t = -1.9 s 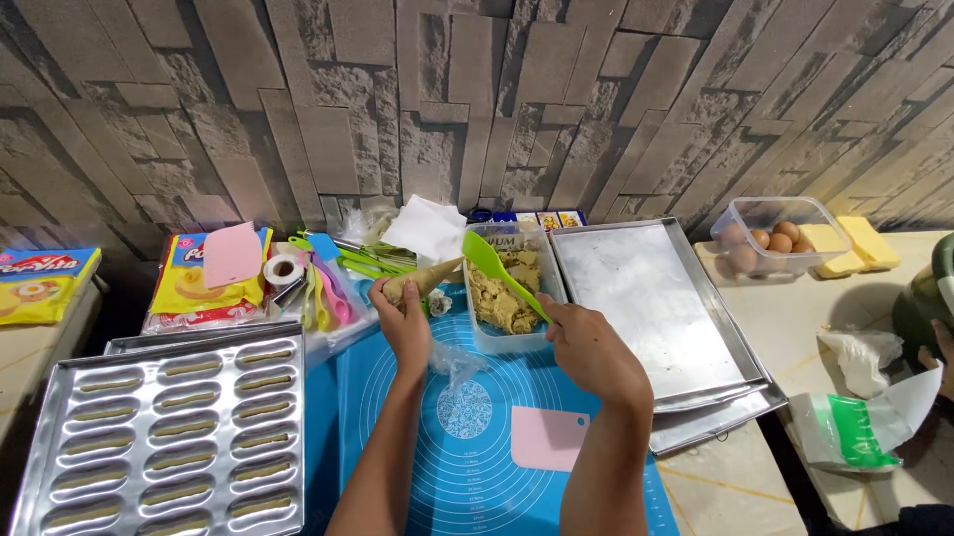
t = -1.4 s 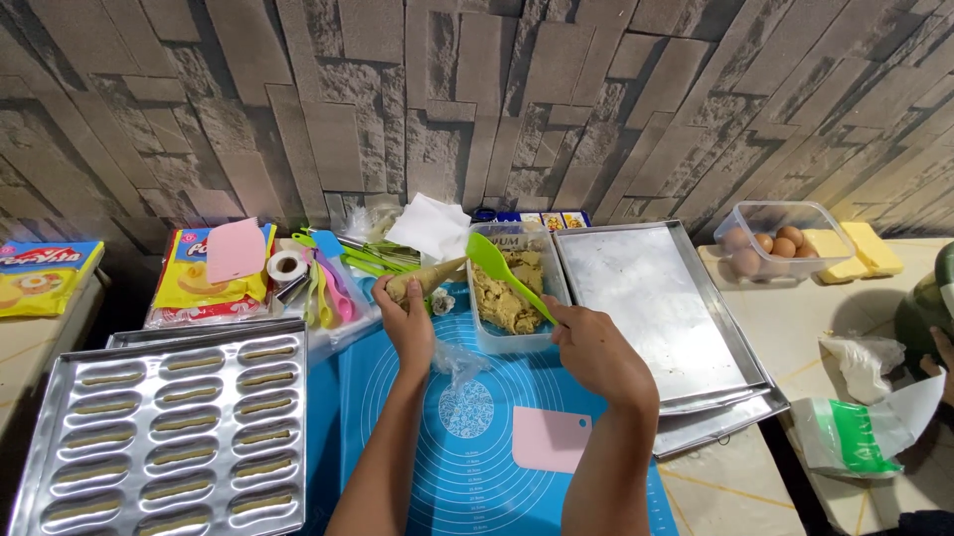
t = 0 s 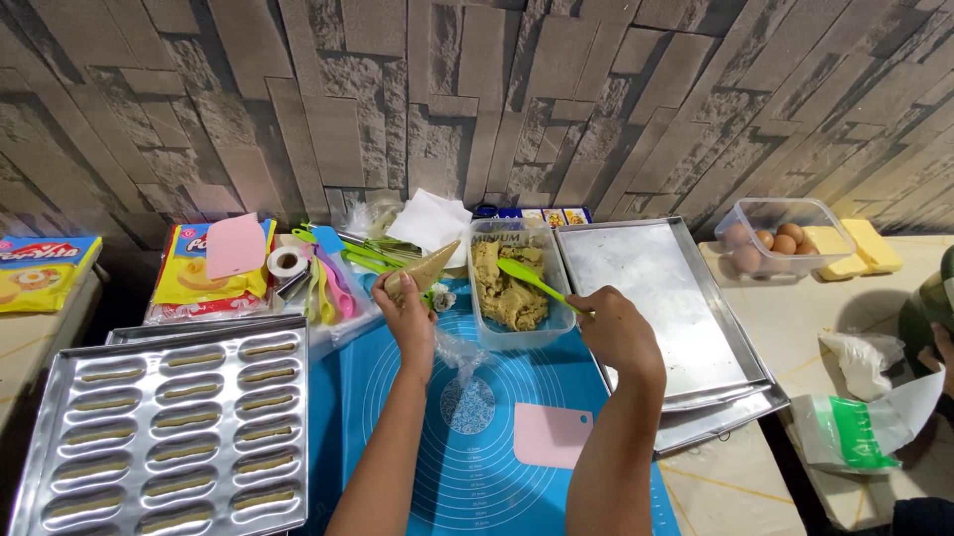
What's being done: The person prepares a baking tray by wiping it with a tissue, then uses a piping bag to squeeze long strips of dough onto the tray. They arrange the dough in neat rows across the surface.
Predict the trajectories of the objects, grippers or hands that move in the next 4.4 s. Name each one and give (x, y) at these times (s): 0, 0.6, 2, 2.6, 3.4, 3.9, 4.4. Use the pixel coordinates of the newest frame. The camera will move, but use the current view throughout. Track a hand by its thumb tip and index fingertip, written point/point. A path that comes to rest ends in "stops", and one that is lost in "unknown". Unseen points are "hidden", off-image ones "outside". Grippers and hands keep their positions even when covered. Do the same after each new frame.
dough-filled piping bag: (419, 274) (437, 263) (512, 266) (513, 261) (484, 286) (483, 280) (480, 280)
green plastic spoon: (543, 286) (600, 351) stops
left hand: (400, 273)/(395, 272) (417, 265)/(413, 263) (495, 285)/(494, 279) (494, 283)/(491, 261) (484, 268)/(485, 261) (488, 267)/(471, 253) (481, 266)/(471, 250)
right hand: (584, 316)/(573, 299) (591, 314)/(592, 279) (505, 288)/(525, 238) (499, 285)/(529, 254) (536, 249)/(534, 237) (509, 267)/(531, 233) (584, 236)/(561, 235)

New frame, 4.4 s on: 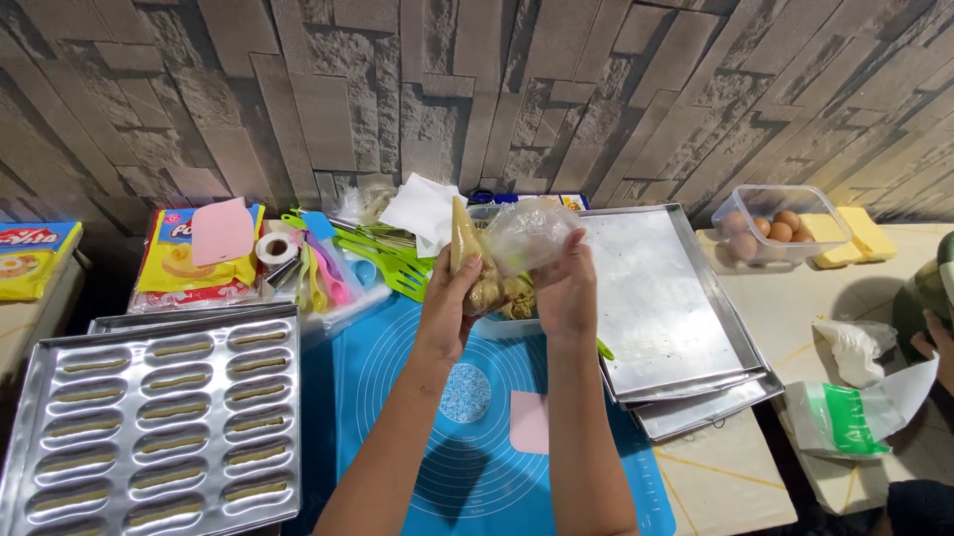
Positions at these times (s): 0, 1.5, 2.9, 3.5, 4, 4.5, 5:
dough-filled piping bag: (475, 268) (493, 257) (498, 291) (505, 296) stops
pink dough scraper: (531, 423) (531, 423) (531, 423) (531, 423) (531, 423) (540, 433) (504, 405)
left hand: (477, 254)/(466, 237) (448, 252)/(432, 211) (421, 244)/(440, 220) (485, 264)/(477, 239) (492, 285)/(486, 264) (465, 353)/(443, 321) (394, 495)/(391, 452)
right hand: (583, 224)/(559, 222) (486, 267)/(490, 223) (510, 300)/(496, 279) (523, 278)/(517, 266) (658, 332)/(646, 299) (549, 458)/(550, 408) (522, 402)/(525, 384)

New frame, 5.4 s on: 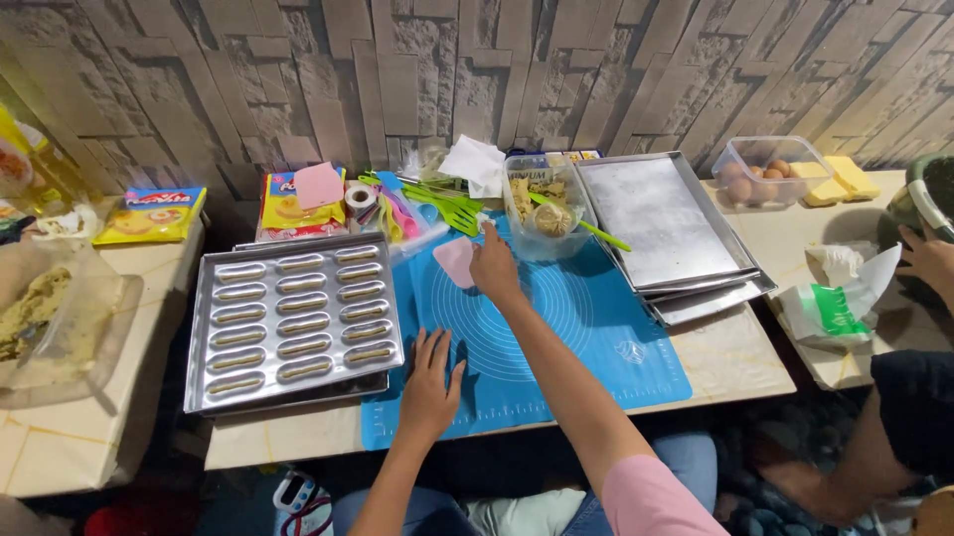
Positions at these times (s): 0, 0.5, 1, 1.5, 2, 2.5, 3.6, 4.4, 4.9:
pink dough scraper: (458, 262) (456, 264) (456, 264) (456, 258) (423, 198) stops
flat metal baking tray: (660, 220) (660, 220) (660, 220) (660, 220) (660, 220) (660, 220) (719, 168) (572, 390) (557, 362)
small crumpled tissue: (483, 222) (490, 218) (661, 324) (652, 325) (659, 327) hidden (796, 238) (675, 455) hidden
left hand: (462, 363)/(451, 334) (459, 367)/(446, 335) (486, 309)/(464, 282) (468, 298)/(486, 260) (432, 213)/(443, 194) (480, 298)/(503, 261) (480, 302)/(480, 290) (427, 281)/(480, 293) (466, 303)/(471, 298)
right hand: (480, 246)/(483, 226) (480, 233)/(474, 230) (667, 324)/(652, 320) (655, 326)/(642, 322) (660, 329)/(647, 327) (704, 301)/(691, 287) (773, 225)/(780, 224) (684, 462)/(682, 472) (628, 435)/(618, 434)

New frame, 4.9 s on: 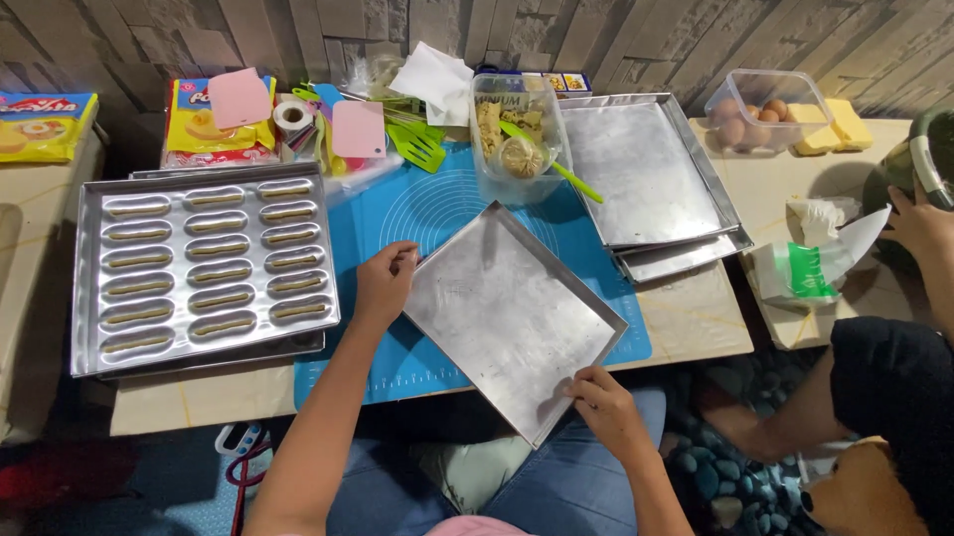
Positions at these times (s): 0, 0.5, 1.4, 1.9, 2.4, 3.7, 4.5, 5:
small crumpled tissue: hidden hidden (505, 247) (505, 231) (488, 217) (423, 270) (440, 296) (582, 269)
right hand: (577, 396)/(567, 395) (567, 312)/(543, 308) (508, 250)/(503, 251) (504, 235)/(500, 230) (490, 225)/(484, 229) (440, 268)/(420, 273) (444, 285)/(437, 294) (590, 280)/(583, 272)

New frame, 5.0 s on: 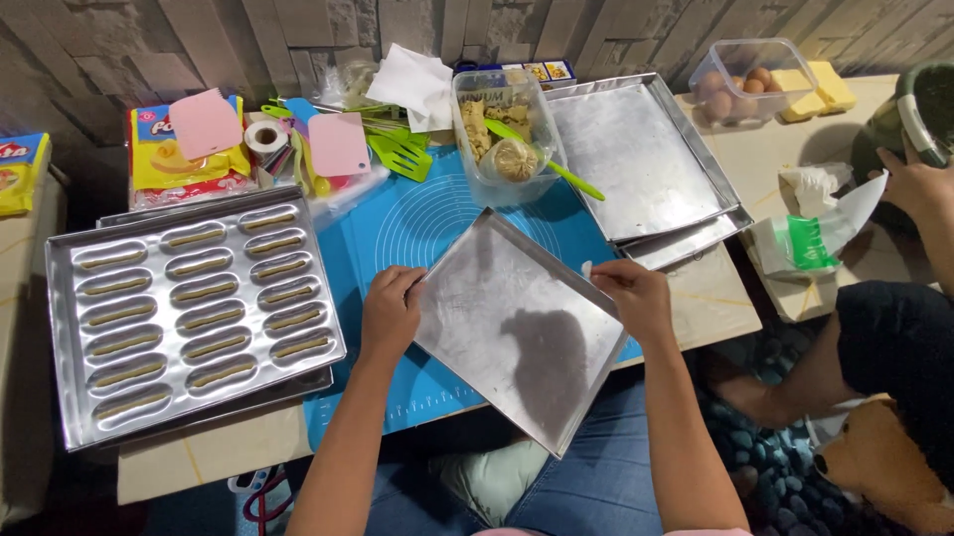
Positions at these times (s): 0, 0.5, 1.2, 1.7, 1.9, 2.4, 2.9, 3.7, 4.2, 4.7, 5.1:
flat metal baking tray: (517, 328) (511, 321) (513, 321) (513, 325) (513, 324) (514, 323) (515, 330) (475, 335) stops
small crumpled tissue: (587, 270) (594, 312) (561, 358) (552, 369) (551, 369) (550, 371) (553, 329) (520, 336) (543, 347) (542, 341) (541, 338)
left hand: (419, 280)/(425, 273) (408, 276)/(420, 272) (408, 273)/(414, 272) (407, 272)/(414, 272) (407, 271)/(414, 272) (407, 273)/(415, 274) (408, 275)/(415, 274) (399, 234)/(400, 250) (392, 237)/(392, 241) (470, 150)/(464, 149) (480, 150)/(484, 157)
right hand: (596, 280)/(589, 272) (607, 315)/(597, 314) (569, 362)/(566, 359) (572, 372)/(556, 363) (564, 382)/(555, 362) (550, 374)/(551, 368) (560, 329)/(559, 321) (521, 339)/(515, 333) (547, 353)/(540, 345) (546, 348)/(540, 338) (546, 345)/(541, 335)

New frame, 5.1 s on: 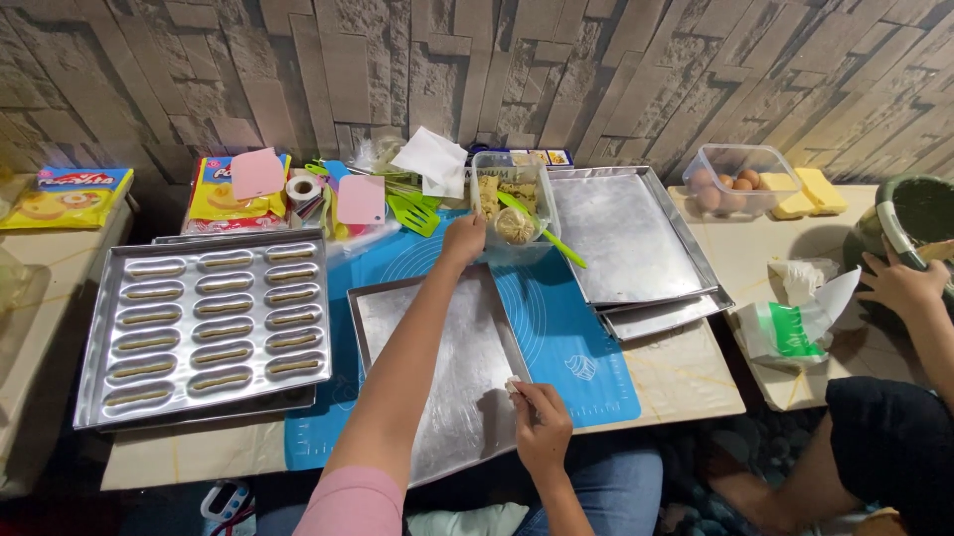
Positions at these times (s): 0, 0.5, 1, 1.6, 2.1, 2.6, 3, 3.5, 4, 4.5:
flat metal baking tray: (455, 372) (455, 372) (437, 369) (432, 335) stops
small crumpled tissue: (513, 386) (512, 386) (505, 346) (378, 339) (374, 360) (381, 364) (376, 361) (368, 341) (374, 380) (388, 419)
left hand: (481, 215)/(485, 222) (448, 255)/(437, 236) (420, 487)/(378, 434) (407, 445)/(369, 401) stops
right hand: (516, 393)/(512, 383) (512, 392)/(511, 382) (508, 351)/(505, 342) (384, 335)/(372, 338) (391, 359)/(369, 361) (396, 369)/(378, 367) (377, 362)/(375, 363) (377, 341)/(362, 344) (382, 386)/(371, 387) (395, 420)/(385, 420)

